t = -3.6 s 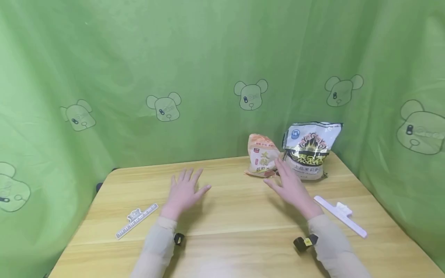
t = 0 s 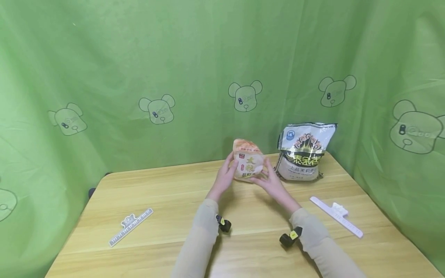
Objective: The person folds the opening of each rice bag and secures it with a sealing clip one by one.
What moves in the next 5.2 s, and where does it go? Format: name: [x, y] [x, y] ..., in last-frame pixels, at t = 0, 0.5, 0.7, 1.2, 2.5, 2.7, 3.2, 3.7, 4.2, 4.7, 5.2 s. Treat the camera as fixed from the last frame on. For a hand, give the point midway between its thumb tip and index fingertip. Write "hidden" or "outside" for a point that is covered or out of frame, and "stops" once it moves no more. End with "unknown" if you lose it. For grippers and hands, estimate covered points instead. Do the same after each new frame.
small orange and white rice bag: [248, 161] [242, 164] [238, 166] [231, 170] [208, 182] [205, 184] [196, 188] [187, 190] [182, 192] [177, 195] [177, 195]
left hand: [246, 154] [238, 159] [235, 160] [229, 166] [204, 179] [201, 180] [191, 184] [181, 186] [173, 186] [168, 186] [166, 185]
right hand: [270, 166] [264, 170] [261, 172] [255, 175] [235, 186] [232, 188] unknown

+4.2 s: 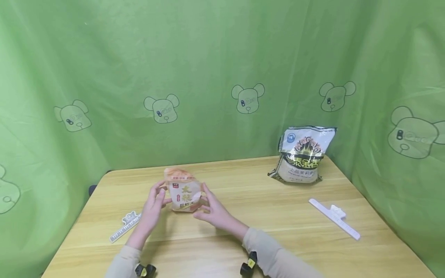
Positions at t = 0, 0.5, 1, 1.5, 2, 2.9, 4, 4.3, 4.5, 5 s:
left hand: [175, 184] [170, 184] [169, 183] [167, 175] [172, 166] [191, 171] stops
right hand: [210, 196] [206, 198] [206, 198] [208, 195] [207, 191] [204, 190] [203, 192] [204, 192] [205, 191] [207, 184]

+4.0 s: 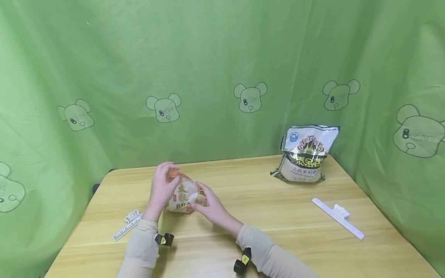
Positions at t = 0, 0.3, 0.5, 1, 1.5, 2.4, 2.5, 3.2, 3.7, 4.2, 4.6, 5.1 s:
right hand: [206, 191] [206, 191] [207, 191] [209, 183] [205, 183] [192, 178] [192, 178] [194, 179] [199, 183] [205, 186] [208, 188] [209, 188]

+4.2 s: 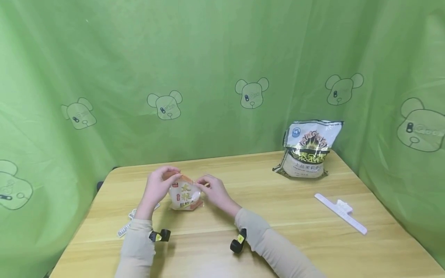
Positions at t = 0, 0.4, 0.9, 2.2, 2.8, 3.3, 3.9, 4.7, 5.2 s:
right hand: [207, 183] [210, 185] [212, 185] [240, 186] [268, 182] [288, 181] [304, 183] [332, 186] [340, 190]

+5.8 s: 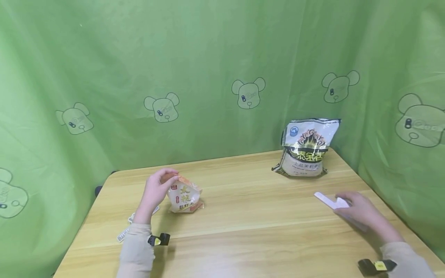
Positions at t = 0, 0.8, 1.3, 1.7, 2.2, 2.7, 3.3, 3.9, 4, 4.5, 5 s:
purple sealing clip: [339, 207] [338, 207] [337, 206] [336, 206] [332, 204] [321, 202] [302, 197] [287, 195] [283, 195] [271, 195] [261, 194]
right hand: [344, 201] [343, 200] [342, 198] [343, 195] [337, 194] [326, 192] [311, 189] [298, 189] [295, 190] [282, 190] [272, 190]

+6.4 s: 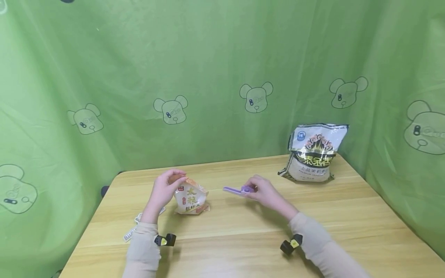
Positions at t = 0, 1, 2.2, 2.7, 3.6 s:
purple sealing clip: [244, 194] [231, 194] [222, 196] [218, 196] [211, 193]
right hand: [254, 192] [243, 191] [234, 192] [231, 191] [225, 189]

